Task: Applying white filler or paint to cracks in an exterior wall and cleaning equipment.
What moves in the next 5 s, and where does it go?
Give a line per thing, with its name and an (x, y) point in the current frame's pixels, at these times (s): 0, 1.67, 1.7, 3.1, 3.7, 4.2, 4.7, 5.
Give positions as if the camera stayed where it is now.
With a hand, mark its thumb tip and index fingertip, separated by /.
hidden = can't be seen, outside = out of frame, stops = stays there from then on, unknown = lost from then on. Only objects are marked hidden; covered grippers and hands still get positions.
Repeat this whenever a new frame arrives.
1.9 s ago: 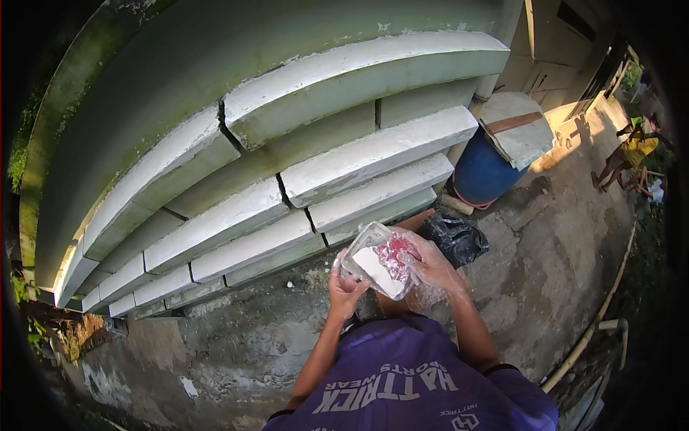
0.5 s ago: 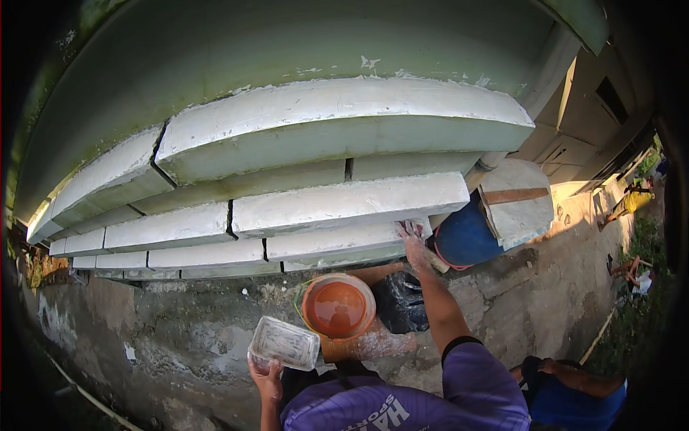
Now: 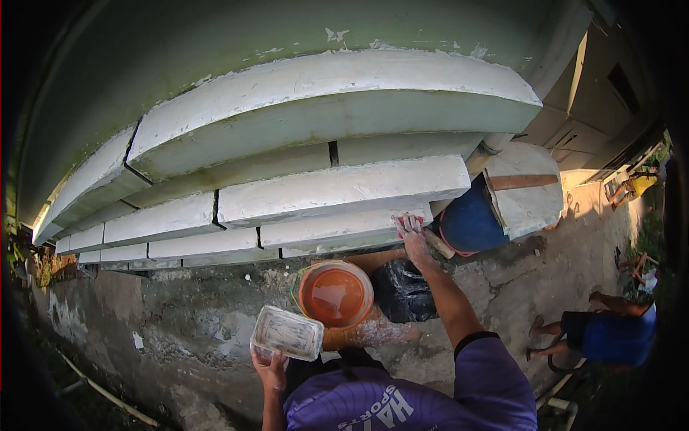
clear plastic tub: (287, 333) (276, 336) (277, 335) (280, 332) (269, 331) (267, 305) (256, 318) (240, 333)
red putty scraper: (409, 221) (407, 221) (410, 221) (385, 226) (357, 255) (370, 244) (298, 317) (254, 337)
left hand: (278, 354)/(255, 339) (269, 356)/(246, 345) (269, 356)/(245, 345) (273, 352)/(250, 340) (264, 353)/(241, 343) (263, 333)/(235, 319) (264, 345)/(226, 328) (246, 358)/(211, 340)
right hand: (404, 235)/(396, 217) (410, 231)/(408, 222) (412, 231)/(408, 221) (397, 239)/(384, 228) (369, 261)/(357, 252) (379, 249)/(379, 241) (309, 321)/(306, 306) (268, 340)/(264, 325)

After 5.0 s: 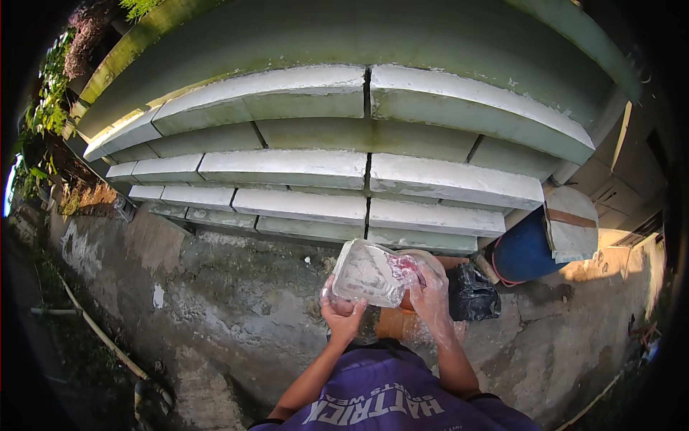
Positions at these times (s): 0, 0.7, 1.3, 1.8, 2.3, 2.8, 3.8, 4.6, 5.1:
clear plastic tub: (368, 274) (365, 282) (370, 289) (371, 283) (378, 295) (377, 299) (367, 287) (372, 300) (362, 290)
red putty scraper: (398, 270) (374, 281) (379, 290) (376, 288) (378, 288) (380, 292) (365, 304) (372, 295) (372, 289)
left hand: (363, 301)/(331, 278) (350, 298)/(329, 265) (355, 297)/(339, 269) (356, 299)/(335, 270) (360, 311)/(342, 276) (358, 313)/(344, 276) (348, 306)/(332, 267) (350, 307)/(342, 276) (342, 303)/(328, 269)
right hand: (413, 273)/(414, 259) (392, 276)/(390, 268) (397, 287)/(393, 273) (392, 287)/(394, 270) (392, 289)/(394, 268) (395, 291)/(398, 270) (382, 309)/(369, 291) (384, 296)/(382, 277) (390, 295)/(384, 271)

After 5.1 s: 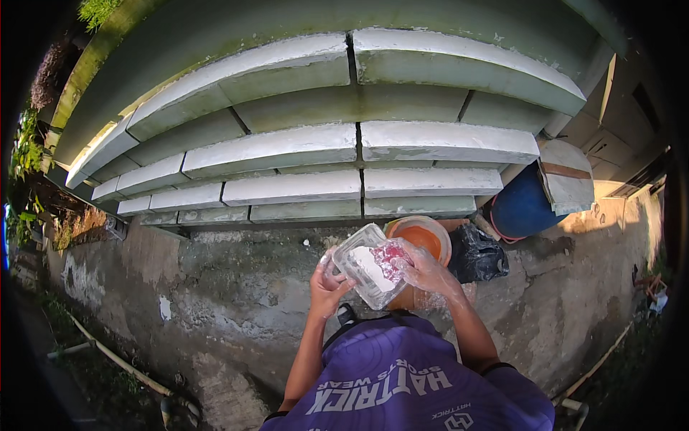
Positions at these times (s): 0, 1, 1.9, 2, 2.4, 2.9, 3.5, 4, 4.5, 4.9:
red putty scraper: (381, 263) (374, 271) (380, 263) (379, 264) (386, 263) (383, 267) (376, 269) (371, 273) (366, 277) (367, 281)
left hand: (353, 282)/(333, 248) (358, 285)/(331, 256) (352, 285)/(328, 256) (352, 286)/(328, 257) (346, 282)/(324, 256) (352, 281)/(330, 252) (358, 277)/(334, 248) (351, 286)/(322, 258) stops
right hand: (400, 266)/(390, 242) (390, 271)/(384, 248) (397, 261)/(396, 240) (398, 260)/(396, 240) (402, 263)/(400, 242) (399, 264)/(392, 248) (390, 268)/(384, 253) (391, 280)/(383, 266) (391, 280)/(374, 269) (386, 277)/(374, 265)

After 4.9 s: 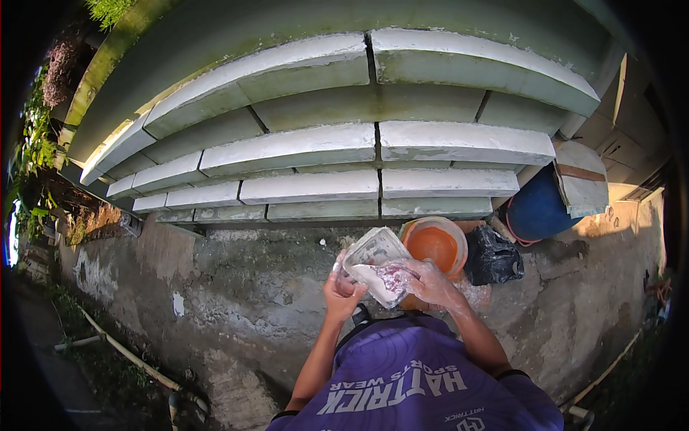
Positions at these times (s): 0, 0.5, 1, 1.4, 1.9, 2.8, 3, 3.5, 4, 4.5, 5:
clear plastic tub: (379, 265) (385, 272) (375, 266) (376, 262) (380, 274) (377, 278) (388, 282) (386, 308) (390, 324) (404, 348) (450, 339)
red putty scraper: (384, 280) (387, 276) (390, 268) (380, 273) (386, 273) (496, 256) (518, 206) (501, 198) (492, 196) (493, 195) (507, 180)
left hand: (366, 286)/(342, 251) (371, 289)/(350, 255) (360, 283)/(338, 253) (362, 282)/(339, 249) (361, 288)/(343, 255) (354, 288)/(353, 272) (369, 294)/(365, 279) (371, 321)/(365, 310) (378, 339)/(370, 327) (394, 364)/(381, 351) (440, 354)/(426, 343)
right hand: (403, 277)/(392, 264) (398, 272)/(394, 263) (404, 264)/(403, 248) (395, 272)/(390, 257) (397, 269)/(396, 257) (499, 261)/(503, 254) (521, 214)/(523, 199) (501, 211)/(493, 196) (491, 207)/(484, 196) (494, 206)/(485, 192) (502, 189)/(498, 180)

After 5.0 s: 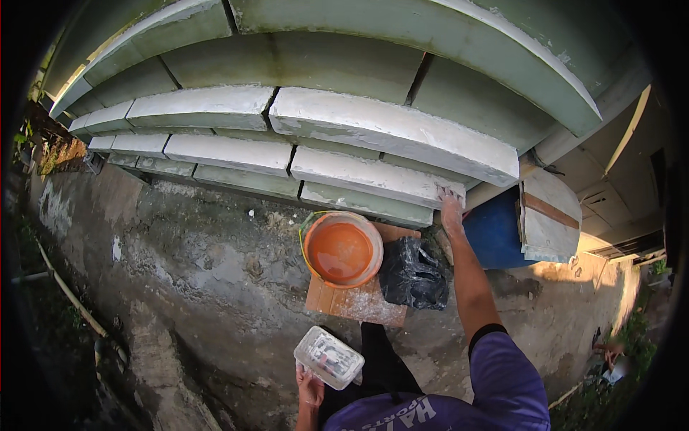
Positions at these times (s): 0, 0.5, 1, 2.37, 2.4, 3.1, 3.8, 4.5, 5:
clear plastic tub: (328, 358) (333, 341) (334, 347) (327, 352) (328, 351) (330, 347) (327, 349) (317, 334) (321, 331)
red putty scraper: (450, 193) (433, 189) (451, 192) (403, 204) (414, 202) (417, 186) (407, 182) (402, 259) (375, 314)
left hand: (311, 372)/(303, 353) (318, 361)/(305, 344) (321, 366)/(305, 350) (319, 372)/(301, 357) (319, 371)/(300, 357) (320, 369)/(301, 353) (317, 371)/(297, 356) (306, 352)/(288, 347) (309, 344)/(298, 343)
right hand: (442, 201)/(440, 190) (422, 201)/(419, 185) (439, 205)/(434, 189) (407, 208)/(400, 195) (411, 204)/(403, 192) (409, 199)/(402, 183) (403, 199)/(396, 184) (409, 254)/(405, 249) (383, 313)/(376, 308)

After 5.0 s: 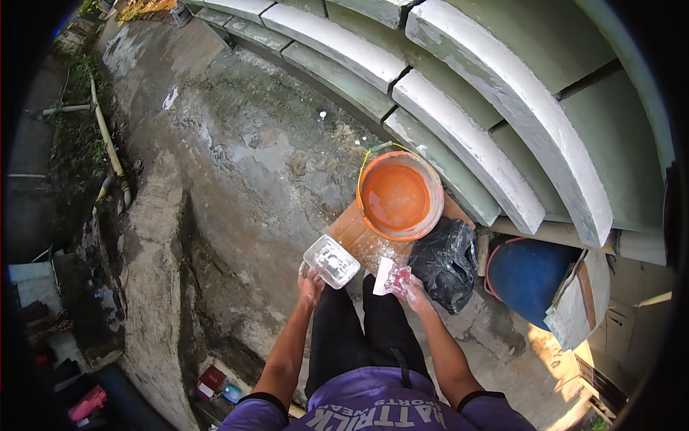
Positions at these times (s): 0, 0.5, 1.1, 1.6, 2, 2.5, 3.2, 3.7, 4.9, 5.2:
clear plastic tub: (332, 262) (349, 234) (326, 210) (327, 205) (324, 205) (310, 202) (311, 212) (332, 188) (326, 189) (325, 194)
red putty scraper: (392, 278) (380, 250) (369, 245) stops
left hand: (312, 268)/(302, 261) (337, 245)/(326, 242) (319, 219)/(304, 217) (316, 220)/(302, 218) (310, 221)/(298, 217) (303, 218)/(285, 216) (300, 223)/(286, 220) (316, 202)/(307, 197) (314, 202)/(301, 196) (312, 203)/(299, 195)
right hand: (399, 281)/(395, 272) (392, 254)/(384, 249) (378, 188)/(372, 193) (356, 213)/(359, 201) (357, 209)/(360, 199) (384, 189)/(375, 190) (397, 193)/(389, 193) (403, 192)/(407, 183) (369, 198)/(363, 192) (341, 194)/(339, 177)

